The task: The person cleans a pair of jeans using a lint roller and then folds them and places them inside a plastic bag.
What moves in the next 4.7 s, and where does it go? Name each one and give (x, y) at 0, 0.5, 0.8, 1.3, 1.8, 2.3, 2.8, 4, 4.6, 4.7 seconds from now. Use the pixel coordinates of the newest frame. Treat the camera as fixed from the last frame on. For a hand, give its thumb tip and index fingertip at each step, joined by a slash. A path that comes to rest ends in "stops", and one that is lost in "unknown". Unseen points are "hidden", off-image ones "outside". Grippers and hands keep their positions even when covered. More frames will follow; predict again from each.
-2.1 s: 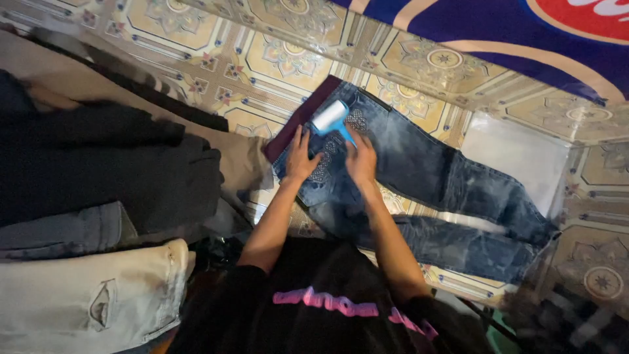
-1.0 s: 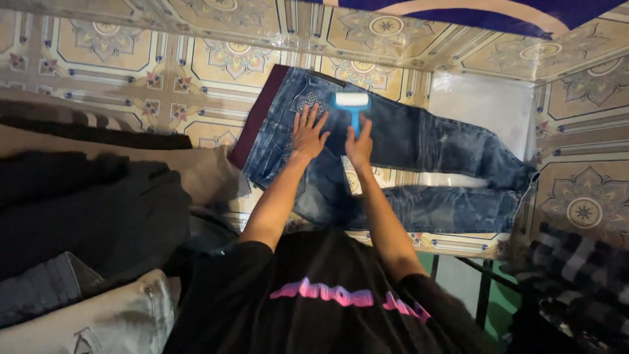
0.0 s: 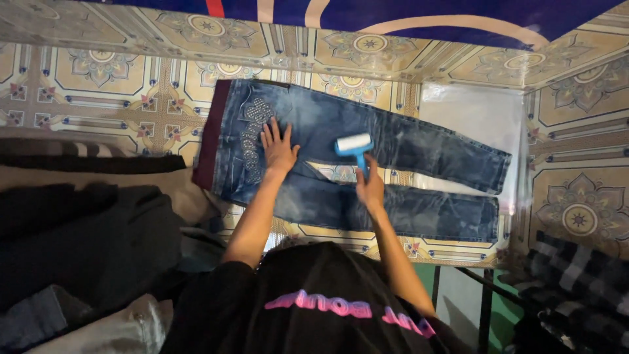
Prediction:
blue lint roller: (355, 148) (356, 126) (365, 140) (388, 175) (397, 158) (405, 142) (399, 161) (401, 160) (425, 151) (428, 137)
left hand: (299, 147)/(289, 124) (321, 154)/(317, 134) (319, 155)/(314, 133) (341, 168)/(336, 146) (355, 169)/(353, 149) (351, 167)/(351, 149) (357, 165)/(356, 146) (350, 160)/(350, 142) stops
right hand: (357, 169)/(365, 154) (358, 145)/(363, 131) (363, 158)/(371, 142) (386, 194)/(393, 177) (392, 181)/(402, 164) (399, 161)/(410, 146) (397, 179)/(405, 165) (396, 179)/(407, 164) (417, 170)/(429, 156) (420, 156)/(433, 141)

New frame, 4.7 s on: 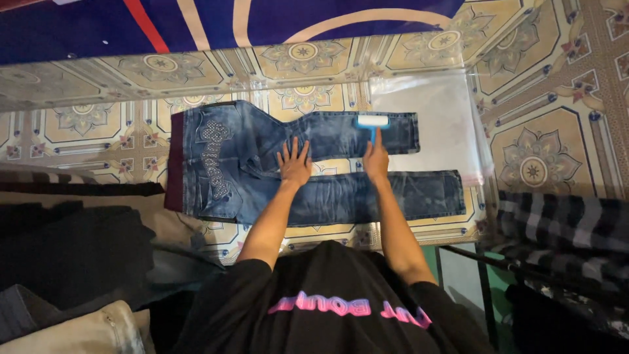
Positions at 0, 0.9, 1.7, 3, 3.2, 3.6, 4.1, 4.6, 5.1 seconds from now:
blue lint roller: (372, 125) (397, 155) (407, 120) (376, 144) (381, 172) (415, 160) (427, 161) (423, 169) (363, 161)
left hand: (309, 159)/(307, 142) (333, 167)/(339, 153) (318, 165)/(316, 147) (298, 153)/(295, 143) (330, 178)/(331, 168) (339, 203)/(343, 189) (341, 203)/(344, 198) (343, 206)/(345, 198) (343, 208)/(345, 199)
right hand: (369, 144)/(378, 128) (395, 171)/(404, 159) (397, 143)/(408, 139) (377, 172)/(385, 162) (374, 192)/(379, 193) (403, 162)/(399, 166) (417, 164)/(414, 167) (414, 176)/(416, 178) (365, 176)/(366, 172)

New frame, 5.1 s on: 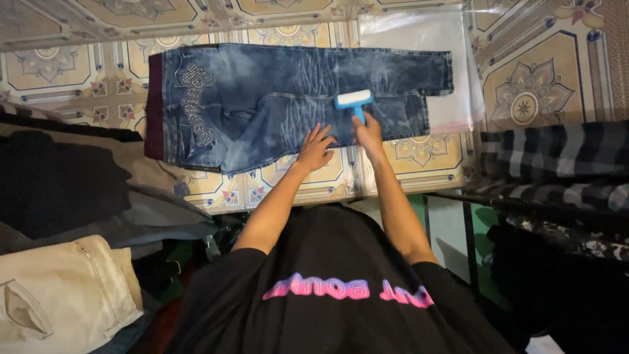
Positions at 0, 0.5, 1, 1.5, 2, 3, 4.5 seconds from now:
blue lint roller: (355, 102) (351, 106) (355, 125) (330, 146) (323, 143) (298, 122) (294, 137)
blue jeans with maroon waistband: (295, 101) (291, 101) (293, 104) (285, 106) (278, 103) (294, 104) (279, 103)
left hand: (332, 152)/(335, 142) (338, 159)/(341, 145) (303, 146)/(299, 125) (292, 153)/(281, 128) (260, 131)/(259, 115) (257, 115)/(257, 100) (259, 143)/(245, 126)
right hand: (356, 118)/(357, 114) (351, 122)/(353, 119) (357, 141)/(360, 136) (337, 161)/(339, 151) (334, 163)/(336, 150) (310, 138)/(309, 127) (316, 151)/(313, 142)

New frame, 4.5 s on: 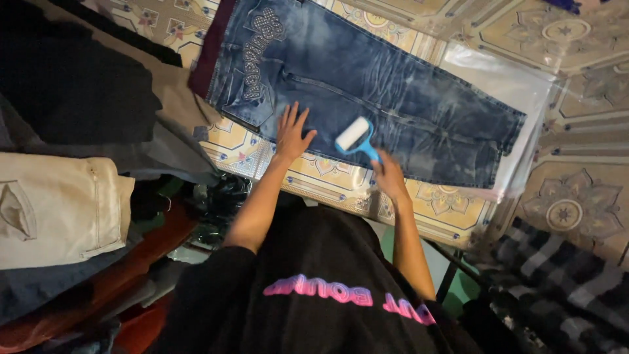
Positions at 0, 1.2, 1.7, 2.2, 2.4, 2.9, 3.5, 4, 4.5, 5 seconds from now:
blue lint roller: (356, 139) (325, 102) (299, 107) (321, 125) (294, 98) (325, 111) (309, 91) (263, 66) (257, 93) (245, 103)
left hand: (316, 130)/(308, 108) (296, 113)/(292, 91) (278, 124)/(265, 102) (279, 135)/(254, 112) (284, 136)/(258, 112) (307, 128)/(295, 98) (331, 150)/(332, 129) (288, 128)/(277, 109) (268, 129)/(246, 109) (237, 129)/(216, 108)
right hand: (372, 161)/(371, 151) (334, 126)/(335, 115) (314, 126)/(313, 114) (337, 140)/(334, 131) (308, 118)/(307, 106) (341, 133)/(339, 119) (322, 112)/(321, 98) (282, 84)/(278, 70) (277, 107)/(272, 94) (263, 116)/(259, 104)

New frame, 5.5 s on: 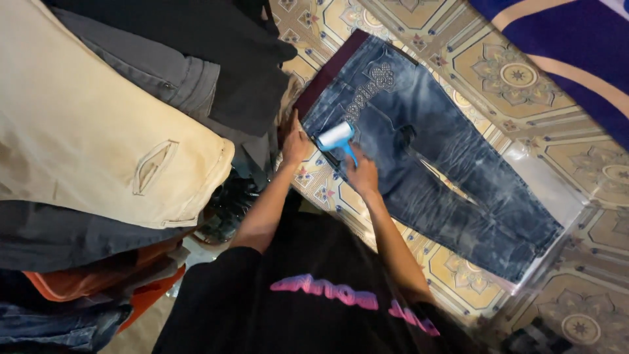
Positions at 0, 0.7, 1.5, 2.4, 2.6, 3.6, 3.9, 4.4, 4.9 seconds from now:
blue lint roller: (338, 139) (359, 168) (357, 97) (330, 62) (327, 69) (398, 60) (403, 58) (444, 192) (472, 215)
blue jeans with maroon waistband: (418, 157) (422, 155) (420, 143) (427, 132) (424, 125) (430, 136) (432, 147) (442, 150) (452, 163)
left hand: (301, 134)/(296, 111) (310, 132)/(306, 110) (342, 124)/(332, 92) (350, 123)/(343, 106) (347, 119)/(344, 109) (363, 99)/(358, 70) (364, 103)/(362, 75) (381, 180)/(389, 176) (389, 173)/(396, 162)
right hand: (347, 156)/(346, 142) (370, 194)/(371, 179) (364, 121)/(368, 107) (342, 82)/(340, 68) (338, 88)/(337, 74) (398, 76)/(404, 76) (405, 81)/(410, 74) (427, 212)/(440, 212) (455, 236)/(465, 235)

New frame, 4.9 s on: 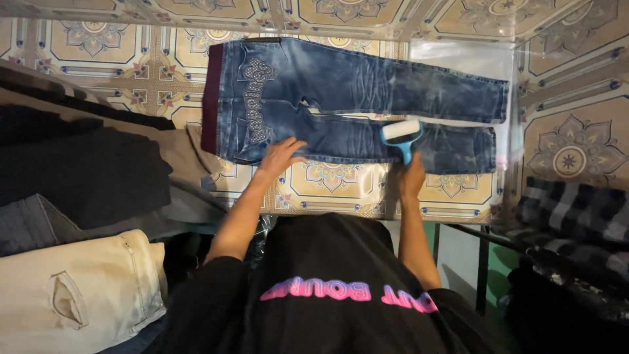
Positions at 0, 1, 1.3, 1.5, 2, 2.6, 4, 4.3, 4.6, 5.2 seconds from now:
blue lint roller: (402, 136) (424, 70) (401, 59) (382, 78) (384, 123) (412, 105) (451, 126) (454, 126) (466, 129) (415, 138)
blue jeans with maroon waistband: (349, 108) (341, 92) (344, 77) (344, 83) (329, 107) (327, 110) stops
left hand: (307, 156)/(305, 144) (259, 62)/(248, 64) (329, 97)/(325, 76) (333, 120)/(336, 98) (299, 137)/(312, 122) (345, 142)/(355, 129) (375, 134)/(382, 129) (376, 131)/(381, 128) (379, 137)/(383, 133) (358, 144)/(356, 125)
right hand: (403, 163)/(409, 156) (453, 95)/(450, 81) (409, 89)/(414, 77) (387, 103)/(395, 85) (392, 150)/(399, 132) (427, 134)/(428, 119) (428, 139)/(441, 144) (427, 132)/(438, 142) (438, 138)/(444, 146) (408, 150)/(407, 152)

